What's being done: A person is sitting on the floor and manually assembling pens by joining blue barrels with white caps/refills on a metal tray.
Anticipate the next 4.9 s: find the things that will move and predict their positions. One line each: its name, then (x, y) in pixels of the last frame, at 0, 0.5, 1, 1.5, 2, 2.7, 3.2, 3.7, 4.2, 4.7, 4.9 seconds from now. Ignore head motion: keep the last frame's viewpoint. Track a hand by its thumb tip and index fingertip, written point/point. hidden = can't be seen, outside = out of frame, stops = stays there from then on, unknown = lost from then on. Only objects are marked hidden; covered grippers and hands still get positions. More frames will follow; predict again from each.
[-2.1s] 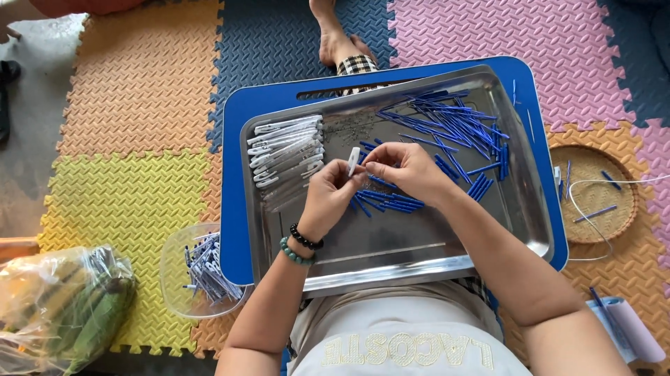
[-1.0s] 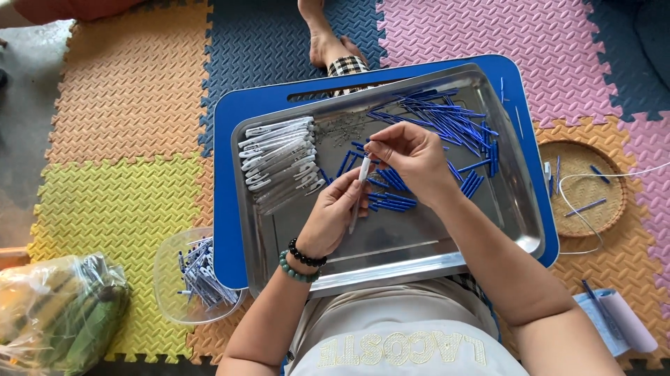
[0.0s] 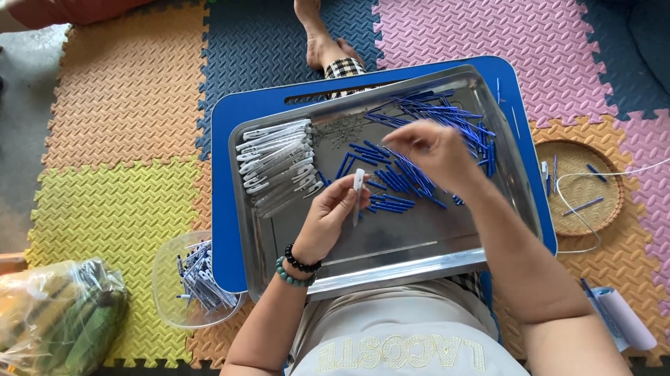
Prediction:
white and clear pen barrel: (357, 195) (355, 200) (357, 208) (360, 212) (355, 209) (318, 181) (322, 183) (348, 205) (336, 189) (334, 185) (349, 191)
thin blue ink refill: hidden hidden (386, 138) (382, 143) (373, 152) (321, 187) (326, 189) (348, 207) (412, 122) (398, 129) (386, 125)
left hand: (354, 190)/(365, 173) (350, 192)/(340, 157) (349, 198)/(348, 165) (355, 203)/(357, 171) (351, 203)/(355, 175) (307, 176)/(303, 152) (310, 178)/(302, 150) (341, 194)/(342, 171) (332, 168)/(336, 156) (328, 177)/(318, 143) (346, 189)/(349, 165)
right hand: (392, 146)/(388, 142) (423, 156)/(427, 153) (395, 118)/(394, 110) (387, 124)/(385, 110) (374, 132)/(384, 115) (373, 187)/(374, 178) (375, 176)/(374, 170) (347, 159)/(347, 159) (445, 89)/(434, 95) (413, 109)/(414, 89) (398, 105)/(404, 86)

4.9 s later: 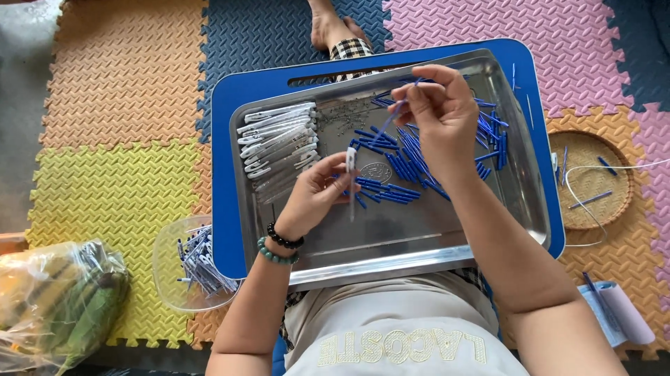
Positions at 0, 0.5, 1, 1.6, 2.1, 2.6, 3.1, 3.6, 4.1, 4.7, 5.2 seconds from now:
white and clear pen barrel: (352, 182) (354, 190) (348, 182) (349, 195) (349, 191) (358, 200) (356, 201) (355, 202) (354, 192) stops
thin blue ink refill: (394, 114) (378, 127) hidden hidden hidden hidden hidden hidden hidden hidden hidden
left hand: (348, 179)/(353, 154) (354, 186)/(358, 164) (345, 180)/(345, 154) (346, 185)/(349, 169) (345, 184)/(348, 166) (357, 194)/(360, 176) (356, 196)/(359, 180) (355, 195)/(359, 179) (348, 189)/(357, 179) stops
right hand: (408, 94)/(415, 73) (391, 102)/(389, 87) (373, 128)/(378, 127) (380, 147)/(385, 143) (361, 168)/(362, 159) (362, 152)/(367, 132) (368, 145)/(367, 138) (368, 153)/(369, 150) (370, 149)/(372, 144) (372, 147)/(372, 151) (372, 146)/(377, 154)

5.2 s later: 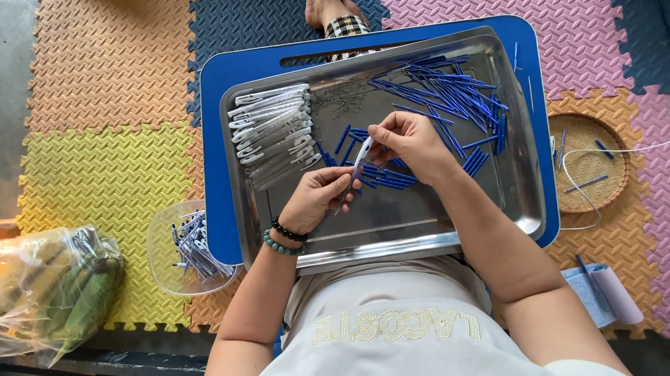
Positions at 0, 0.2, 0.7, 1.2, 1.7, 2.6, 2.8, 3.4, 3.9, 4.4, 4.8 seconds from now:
white and clear pen barrel: (354, 173) (355, 175) (355, 175) (354, 175) (354, 175) (176, 165) (167, 228) hidden hidden hidden hidden
white and clear pen barrel: hidden hidden hidden hidden hidden hidden hidden hidden (348, 173) (357, 177) (335, 164)
left hand: (348, 177)/(354, 167) (348, 178)/(355, 168) (348, 178)/(356, 171) (347, 178)/(355, 170) (347, 178)/(355, 170) (189, 189)/(182, 180) (174, 237)/(167, 234) (294, 172)/(299, 169) (349, 168)/(352, 153) (356, 172)/(358, 155) (333, 158)/(331, 140)
right hand: (371, 129)/(376, 137) (371, 129)/(379, 138) (370, 131)/(377, 138) (371, 129)/(374, 137) (368, 127)/(375, 139) (399, 108)/(400, 110) (386, 123)/(389, 124) (393, 118)/(389, 105) (382, 121)/(387, 110) (369, 140)/(371, 131) (418, 113)/(417, 109)

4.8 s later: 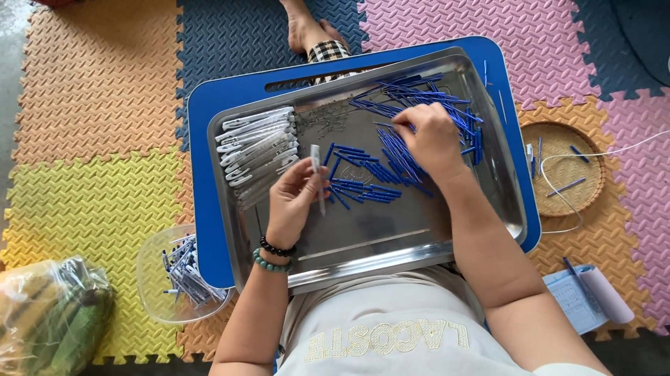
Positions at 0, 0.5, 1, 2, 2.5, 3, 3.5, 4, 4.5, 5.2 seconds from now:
white and clear pen barrel: (318, 180) (326, 186) (326, 186) (329, 188) (343, 200) (343, 200) (335, 194) (338, 198) (335, 193) (332, 191)
left hand: (316, 174)/(313, 157) (326, 180)/(327, 165) (328, 181)/(329, 166) (328, 184)/(313, 146) (343, 198)/(342, 168) (345, 200)/(345, 168) (337, 194)/(336, 163) (341, 199)/(343, 170) (337, 191)/(340, 174) (336, 190)/(338, 174)
right hand: (397, 127)/(395, 123) (369, 129)/(365, 133) (366, 135)/(361, 134) (385, 154)/(392, 148) (356, 148)/(353, 127) (357, 148)/(357, 131) (357, 154)/(355, 147) (355, 158)/(354, 143) (354, 147)/(351, 145) (349, 154)/(345, 157)

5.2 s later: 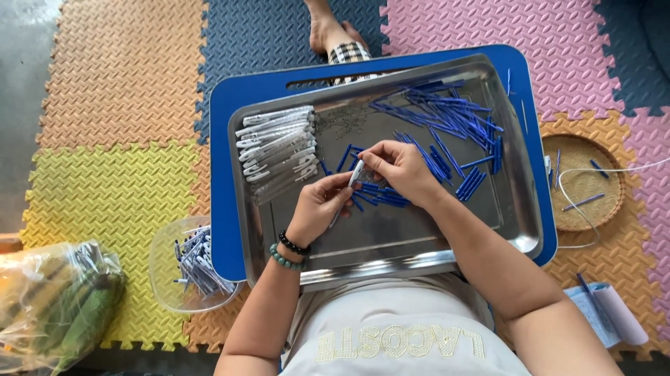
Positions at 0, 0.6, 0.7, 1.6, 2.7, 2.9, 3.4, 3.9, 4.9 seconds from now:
white and clear pen barrel: (347, 191) (348, 196) (336, 192) (301, 171) (187, 298) stops
short blue pen plunger: (367, 158) (366, 158) (358, 156) (282, 131) (167, 305) stops
white and clear pen barrel: hidden hidden hidden hidden hidden hidden (338, 157) (341, 158) (361, 168)
left hand: (350, 190)/(352, 175) (351, 191)/(354, 169) (336, 189)/(332, 155) (298, 165)/(265, 127) (287, 169)/(292, 154) (282, 166)/(289, 163) (323, 161)/(316, 159) (327, 163)/(323, 161) (361, 181)/(358, 162)
right hand: (365, 156)/(361, 159) (372, 146)/(365, 141) (388, 136)/(380, 129) (324, 145)/(328, 151) (385, 152)/(375, 142) (394, 140)/(388, 130) (390, 137)/(393, 131) (388, 142)/(390, 137) (392, 133)/(390, 125)

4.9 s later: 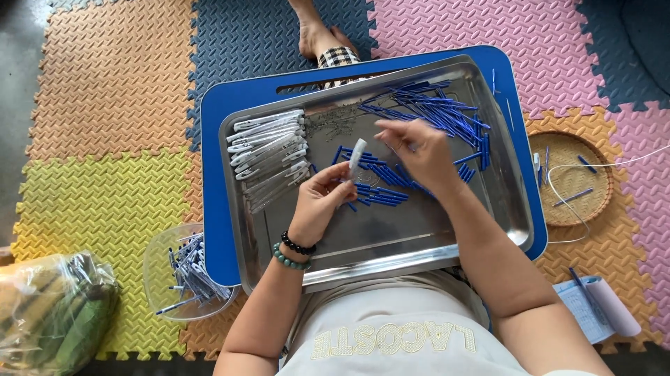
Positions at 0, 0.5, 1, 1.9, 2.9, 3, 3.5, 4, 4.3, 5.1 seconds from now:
white and clear pen barrel: (352, 170) (341, 178) (347, 189) (354, 212) (329, 182) (330, 182) (336, 190) (336, 194) (346, 200) (343, 194)
thin blue ink refill: hidden hidden (381, 146) (372, 174) hidden hidden hidden hidden hidden hidden
left hand: (352, 183)/(349, 165) (341, 175)/(346, 161) (349, 183)/(341, 149) (356, 207)/(365, 177) (324, 177)/(318, 146) (325, 176)/(319, 147) (337, 184)/(336, 156) (339, 190)/(342, 161) (348, 197)/(354, 167) (345, 190)/(353, 176)
right hand: (381, 135)/(379, 128) (403, 152)/(408, 146) (380, 146)/(373, 143) (378, 166)/(365, 164) (368, 151)/(367, 146) (365, 154)/(365, 149) (365, 154)/(362, 151) (368, 154)/(364, 151) (373, 146)/(376, 135) (370, 147)/(368, 146)

